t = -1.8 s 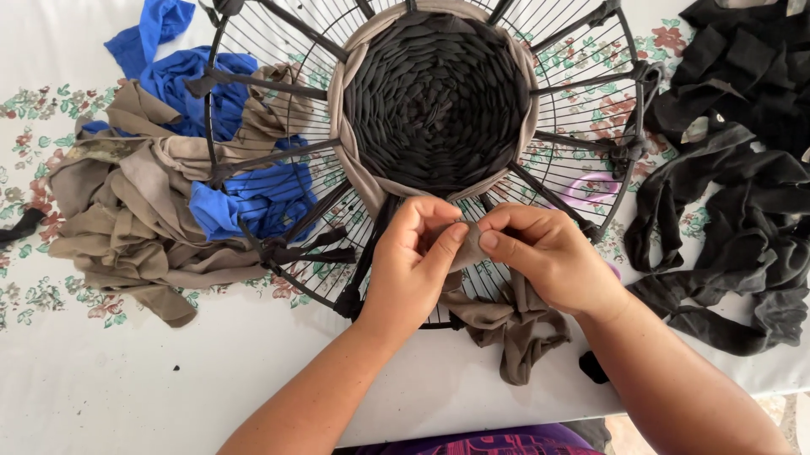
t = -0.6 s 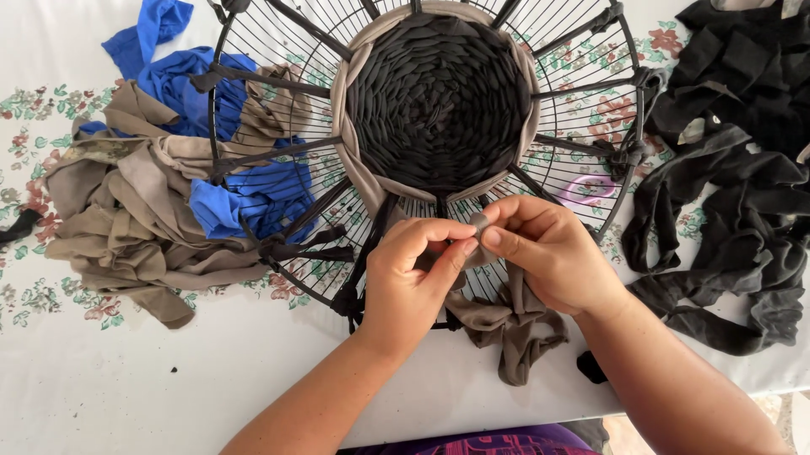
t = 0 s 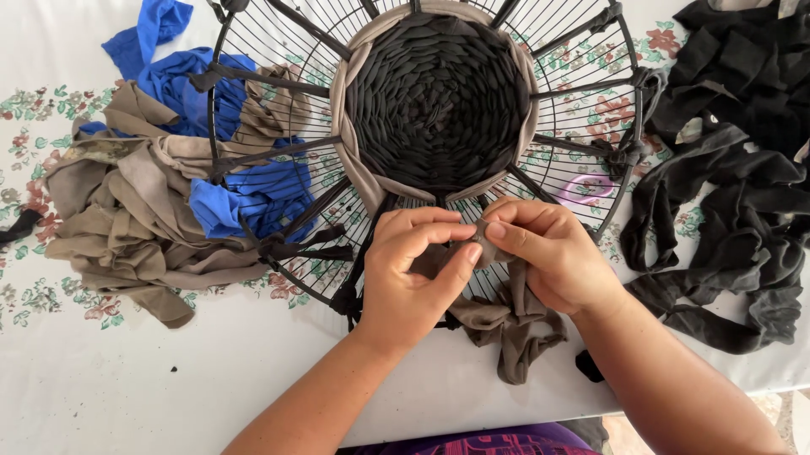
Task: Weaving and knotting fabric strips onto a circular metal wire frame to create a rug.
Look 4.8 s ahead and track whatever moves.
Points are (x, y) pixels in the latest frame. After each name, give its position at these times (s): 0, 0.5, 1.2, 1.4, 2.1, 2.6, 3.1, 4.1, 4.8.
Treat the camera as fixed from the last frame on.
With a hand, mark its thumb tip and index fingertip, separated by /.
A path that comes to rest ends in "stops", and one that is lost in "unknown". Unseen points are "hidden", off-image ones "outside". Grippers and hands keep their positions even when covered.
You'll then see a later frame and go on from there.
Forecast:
taupe fabric strip: (502, 303) (500, 306) (498, 309) (499, 307) (493, 302) (485, 269) (479, 276) (502, 276) (503, 279)
left hand: (473, 247)/(469, 234) (459, 240)/(453, 231) (484, 250)/(484, 214) (481, 250)/(488, 254) (476, 243)/(469, 230) (474, 248)/(467, 241) (457, 238)/(454, 229) (475, 262)/(482, 256) (481, 258)/(474, 252)
right hand: (497, 227)/(490, 231) (488, 245)/(490, 247) (486, 240)/(488, 231) (498, 228)/(500, 224) (533, 196)/(530, 197) (669, 135)/(656, 136) (488, 238)/(478, 219) (526, 207)/(523, 210) (531, 204)/(528, 209)

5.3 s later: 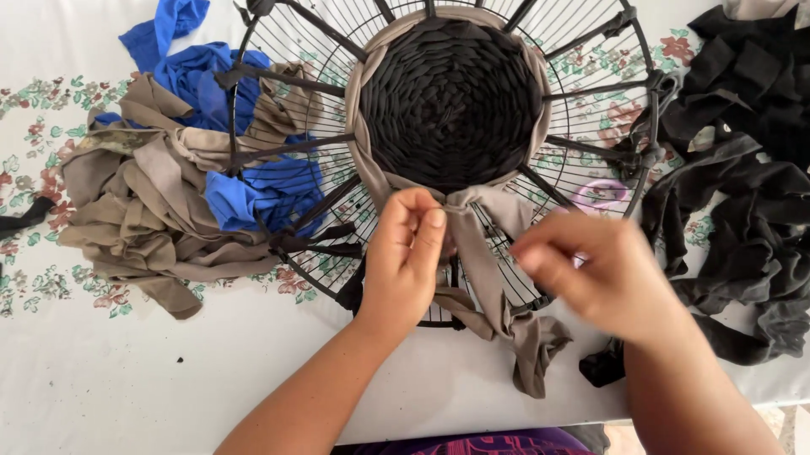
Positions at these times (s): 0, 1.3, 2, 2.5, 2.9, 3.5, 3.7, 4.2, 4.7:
taupe fabric strip: (487, 276) (462, 279) (509, 282) (477, 302) (478, 308) (505, 294) (481, 299) (474, 317) (453, 332)
left hand: (439, 215)/(440, 213) (440, 223)/(447, 209) (485, 245)/(486, 244) (476, 251)/(483, 241) (479, 260)/(477, 250) (486, 258)/(474, 249) (481, 255)/(474, 248) (482, 256)/(479, 236) (488, 259)/(487, 239)
right hand: (517, 251)/(528, 237) (515, 231)/(506, 207) (550, 202)/(546, 200) (501, 247)/(503, 235) (501, 254)/(511, 253) (524, 225)/(532, 228) (510, 247)/(506, 227) (513, 241)/(512, 249) (502, 247)/(502, 251)

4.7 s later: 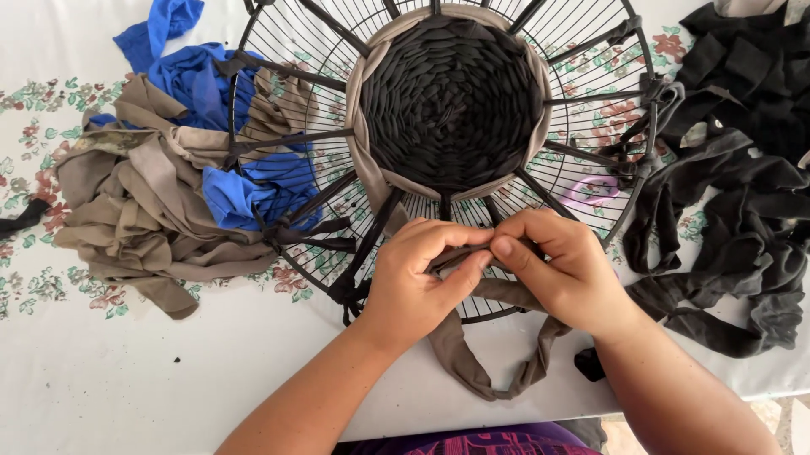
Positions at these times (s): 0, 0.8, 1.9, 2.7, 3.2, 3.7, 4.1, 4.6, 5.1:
taupe fabric strip: (449, 331) (480, 289) (474, 290) (469, 294) (481, 288) (482, 292) (490, 293) (470, 290) (497, 275)
left hand: (484, 258)/(483, 238) (479, 266)/(486, 242) (469, 250)/(467, 244) (466, 238)/(443, 217) (454, 233)/(457, 230) (481, 247)/(477, 250) (473, 240)/(476, 239) (460, 230)/(461, 224) (443, 229)/(425, 206)
right hand: (498, 246)/(497, 249) (515, 227)/(505, 219) (536, 215)/(535, 207) (490, 261)/(494, 253) (503, 259)/(504, 251) (502, 260)/(502, 239) (497, 249)/(500, 235) (491, 296)/(492, 289) (516, 256)/(514, 248)

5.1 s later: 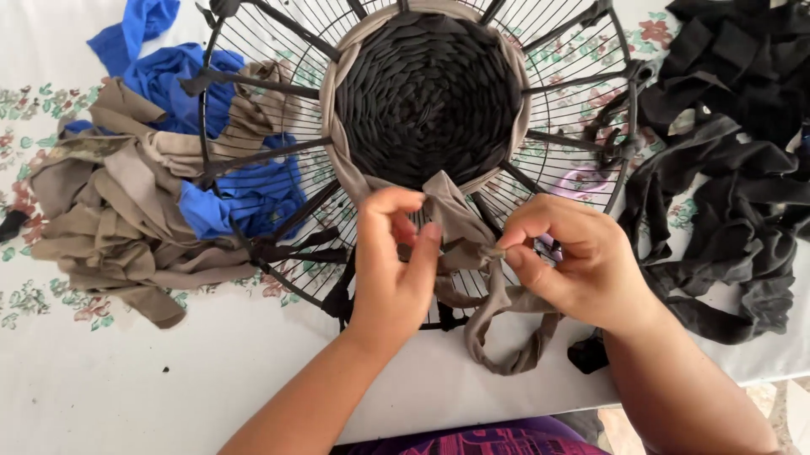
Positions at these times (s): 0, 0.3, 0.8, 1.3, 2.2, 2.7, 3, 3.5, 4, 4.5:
taupe fabric strip: (494, 272) (516, 280) (471, 279) (472, 279) (422, 287) (437, 265) (463, 259) (480, 212) (451, 223) (478, 228)
round wire frame with woven fabric: (427, 99) (427, 99) (427, 99) (427, 99) (427, 99) (427, 99) (427, 99) (428, 114) (445, 108) (437, 114)
left hand: (438, 226)/(420, 203) (476, 256)/(487, 234) (450, 229)/(464, 221) (452, 240)/(462, 223) (390, 203)/(401, 189) (455, 239)/(461, 217) (449, 233)/(435, 208) (375, 207)/(374, 200) (381, 206)/(391, 202) (499, 279)/(500, 221)
right hand: (512, 252)/(511, 245) (508, 240)/(513, 233) (505, 245)/(509, 234) (490, 255)/(491, 241) (476, 395)/(478, 400) (461, 300)/(448, 286) (497, 254)/(492, 251) (692, 126)/(683, 133) (504, 226)/(491, 213) (495, 258)/(483, 256)

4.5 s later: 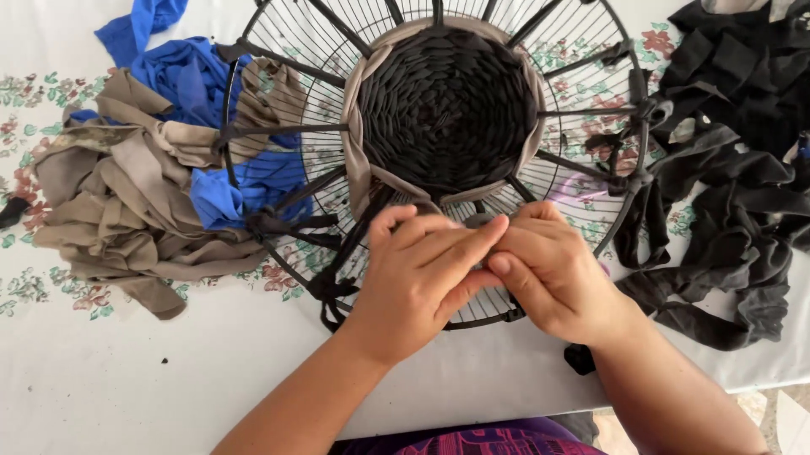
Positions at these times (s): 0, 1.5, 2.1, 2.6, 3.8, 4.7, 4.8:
taupe fabric strip: (477, 227) (459, 223) (518, 222) (482, 237) (539, 190) (544, 222) (542, 213)
left hand: (498, 278)/(500, 220) (467, 245)/(460, 238) (396, 212)/(390, 215) (462, 242)/(447, 243) (386, 201)/(373, 183) (459, 259)/(458, 267) (453, 249)/(446, 255)
right hand: (494, 258)/(482, 255) (489, 246)/(492, 238) (672, 177)/(676, 180) (501, 243)/(504, 212) (708, 134)/(689, 158) (647, 179)/(619, 195) (668, 161)/(644, 177)

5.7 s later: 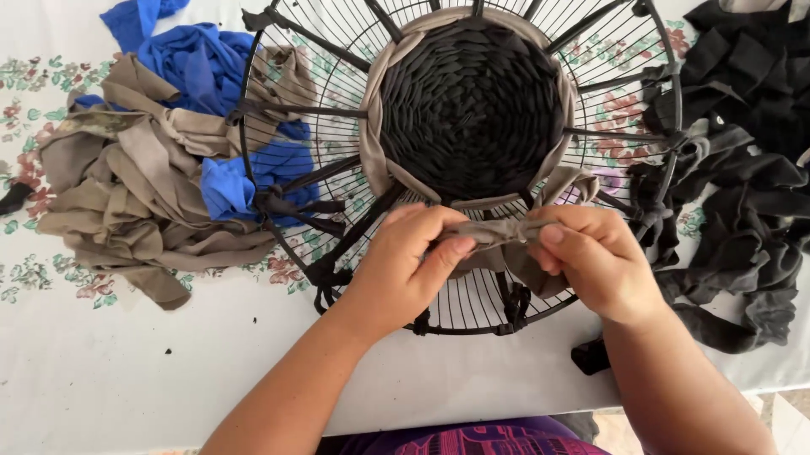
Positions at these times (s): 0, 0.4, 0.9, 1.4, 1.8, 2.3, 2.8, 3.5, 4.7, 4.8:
taupe fabric strip: (509, 238) (505, 213) (507, 202) (541, 225) (506, 247) (524, 231) (481, 235) (487, 249) (481, 235) (480, 233)
left hand: (470, 244)/(464, 236) (381, 190)/(392, 199) (417, 206)/(418, 199) (458, 248)/(457, 242) (471, 255)/(477, 236) (454, 235)/(468, 201) (465, 252)/(457, 238) (446, 245)/(441, 245) (459, 243)/(455, 245) (458, 244)/(451, 246)
right hand: (551, 231)/(535, 250) (625, 199)/(612, 237) (625, 196)/(609, 211) (658, 202)/(634, 221) (520, 229)/(521, 176) (628, 208)/(619, 248) (492, 269)/(493, 259) (496, 338)/(542, 337) (490, 253)/(483, 245) (486, 262)/(481, 254)

